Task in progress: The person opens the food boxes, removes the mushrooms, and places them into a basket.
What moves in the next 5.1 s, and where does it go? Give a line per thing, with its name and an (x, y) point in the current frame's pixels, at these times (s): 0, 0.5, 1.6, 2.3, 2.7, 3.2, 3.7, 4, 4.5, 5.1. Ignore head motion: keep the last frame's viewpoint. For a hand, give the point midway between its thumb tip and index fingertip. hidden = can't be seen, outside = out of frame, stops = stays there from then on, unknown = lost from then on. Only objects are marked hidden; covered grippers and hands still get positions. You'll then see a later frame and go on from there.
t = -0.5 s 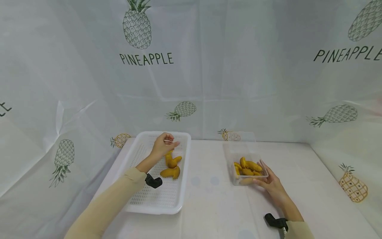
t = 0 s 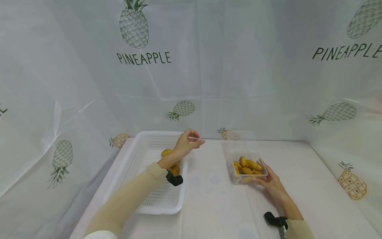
yellow mushroom: (250, 163) (250, 163) (250, 163) (253, 164) (253, 165) (253, 164) (255, 162) (253, 158) (249, 154) (232, 147)
left hand: (202, 140) (229, 146) (260, 161) (262, 164) (261, 166) (260, 165) (261, 162) (260, 158) (257, 150) (239, 141)

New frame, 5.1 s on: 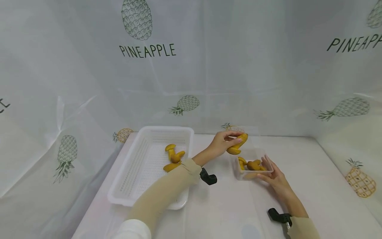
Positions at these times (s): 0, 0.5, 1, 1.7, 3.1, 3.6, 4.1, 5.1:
yellow mushroom: (238, 144) (214, 136) (186, 140) (160, 158) hidden (160, 169) stops
left hand: (245, 138) (220, 130) (190, 134) (164, 152) (211, 137) (244, 146) (261, 157) (263, 167)

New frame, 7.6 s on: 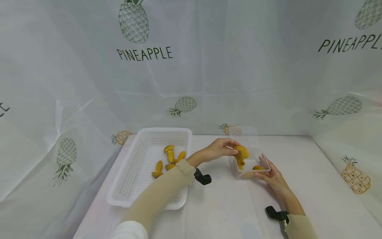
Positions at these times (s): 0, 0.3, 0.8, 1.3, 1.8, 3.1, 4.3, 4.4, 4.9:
yellow mushroom: (241, 152) (228, 147) (208, 143) (180, 142) (162, 146) (158, 158) stops
left hand: (241, 151) (227, 145) (205, 141) (177, 141) (160, 145) (186, 132) (251, 150) (255, 153) (265, 163)

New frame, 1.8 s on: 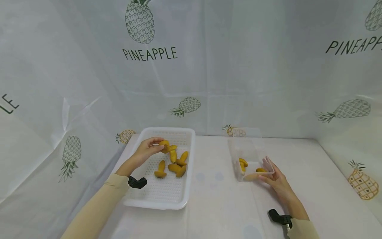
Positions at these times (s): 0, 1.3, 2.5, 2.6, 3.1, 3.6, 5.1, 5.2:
yellow mushroom: (165, 146) (161, 158) stops
left hand: (163, 145) (189, 133) (255, 152) (259, 155) (269, 165) (270, 170) stops

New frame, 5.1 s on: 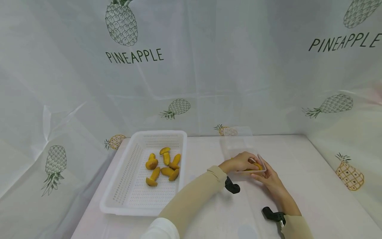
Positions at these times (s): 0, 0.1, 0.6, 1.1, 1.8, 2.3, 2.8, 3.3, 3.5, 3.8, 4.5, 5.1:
yellow mushroom: (254, 168) (255, 168) (252, 165) (244, 155) (213, 145) (188, 141) (167, 148) (167, 156) stops
left hand: (263, 169) (263, 169) (263, 160) (253, 148) (218, 137) (190, 133) (168, 141) (174, 139) (185, 137) (212, 140) (247, 158) (246, 161)

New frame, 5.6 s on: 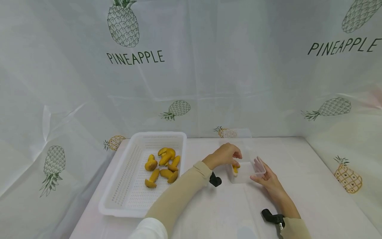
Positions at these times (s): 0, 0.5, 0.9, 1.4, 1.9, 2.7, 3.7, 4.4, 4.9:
left hand: (243, 165) (242, 165) (244, 166) (243, 165) (247, 165) (244, 173) (251, 172) (252, 177) (250, 177)

